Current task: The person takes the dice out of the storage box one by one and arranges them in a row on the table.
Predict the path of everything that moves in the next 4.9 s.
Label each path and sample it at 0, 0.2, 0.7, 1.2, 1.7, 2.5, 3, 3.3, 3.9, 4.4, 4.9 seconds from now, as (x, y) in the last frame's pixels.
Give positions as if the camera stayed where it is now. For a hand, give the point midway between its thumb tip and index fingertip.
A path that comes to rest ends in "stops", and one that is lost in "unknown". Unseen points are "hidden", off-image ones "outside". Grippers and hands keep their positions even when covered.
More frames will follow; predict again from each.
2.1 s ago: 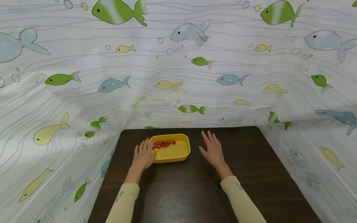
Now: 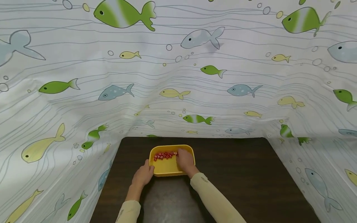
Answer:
red die: (177, 154) (178, 153) (183, 150) (191, 148) (200, 151) (199, 158) (198, 158) stops
right hand: (173, 157) (174, 155) (178, 152) (187, 150) (196, 152) (195, 159) (194, 161) (194, 161) (197, 155) (184, 152) (171, 157)

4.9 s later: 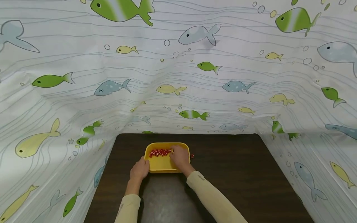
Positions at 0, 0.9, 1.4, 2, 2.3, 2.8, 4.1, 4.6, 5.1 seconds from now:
red die: hidden hidden hidden (169, 153) (170, 152) (179, 146) (198, 150) (197, 154) (196, 155)
right hand: (167, 153) (163, 155) (164, 156) (165, 155) (165, 154) (173, 148) (194, 152) (195, 155) (193, 156)

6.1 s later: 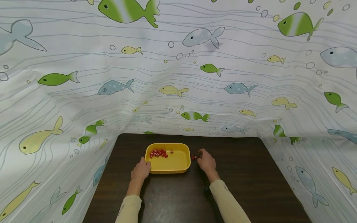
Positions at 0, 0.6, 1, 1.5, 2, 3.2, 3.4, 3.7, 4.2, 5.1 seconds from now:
red die: (172, 152) (172, 152) (172, 152) (172, 152) (172, 152) (172, 156) (172, 156) (174, 154) (180, 153) (192, 148)
right hand: (196, 156) (187, 149) (176, 152) (168, 155) (167, 156) (169, 160) (168, 160) (170, 158) (176, 155) (187, 150)

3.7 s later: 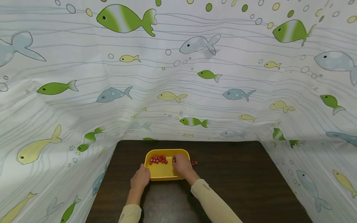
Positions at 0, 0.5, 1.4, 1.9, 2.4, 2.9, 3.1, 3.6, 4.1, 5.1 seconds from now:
red die: (174, 160) (179, 158) (191, 153) (198, 155) (201, 160) (200, 162) stops
right hand: (170, 164) (175, 161) (187, 155) (194, 157) (198, 161) (197, 163) (197, 164) (198, 162) (196, 156) (166, 161)

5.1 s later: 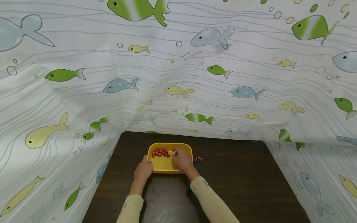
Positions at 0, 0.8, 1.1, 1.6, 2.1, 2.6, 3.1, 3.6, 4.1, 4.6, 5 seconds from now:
red die: (168, 155) (169, 156) (170, 157) (171, 156) (175, 152) (181, 147) (188, 145) (198, 147) (205, 152) (207, 159) (206, 159)
right hand: (169, 156) (165, 158) (165, 160) (166, 160) (169, 154) (176, 149) (185, 147) (196, 149) (203, 155) (203, 160) (202, 160)

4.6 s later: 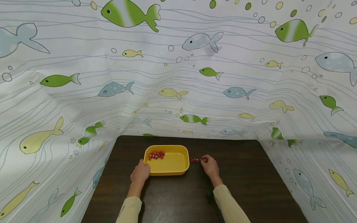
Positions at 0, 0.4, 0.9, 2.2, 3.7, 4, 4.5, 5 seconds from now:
right hand: (199, 161) (198, 161) (197, 161) (175, 147) (163, 160) (164, 161) (165, 161) (166, 157)

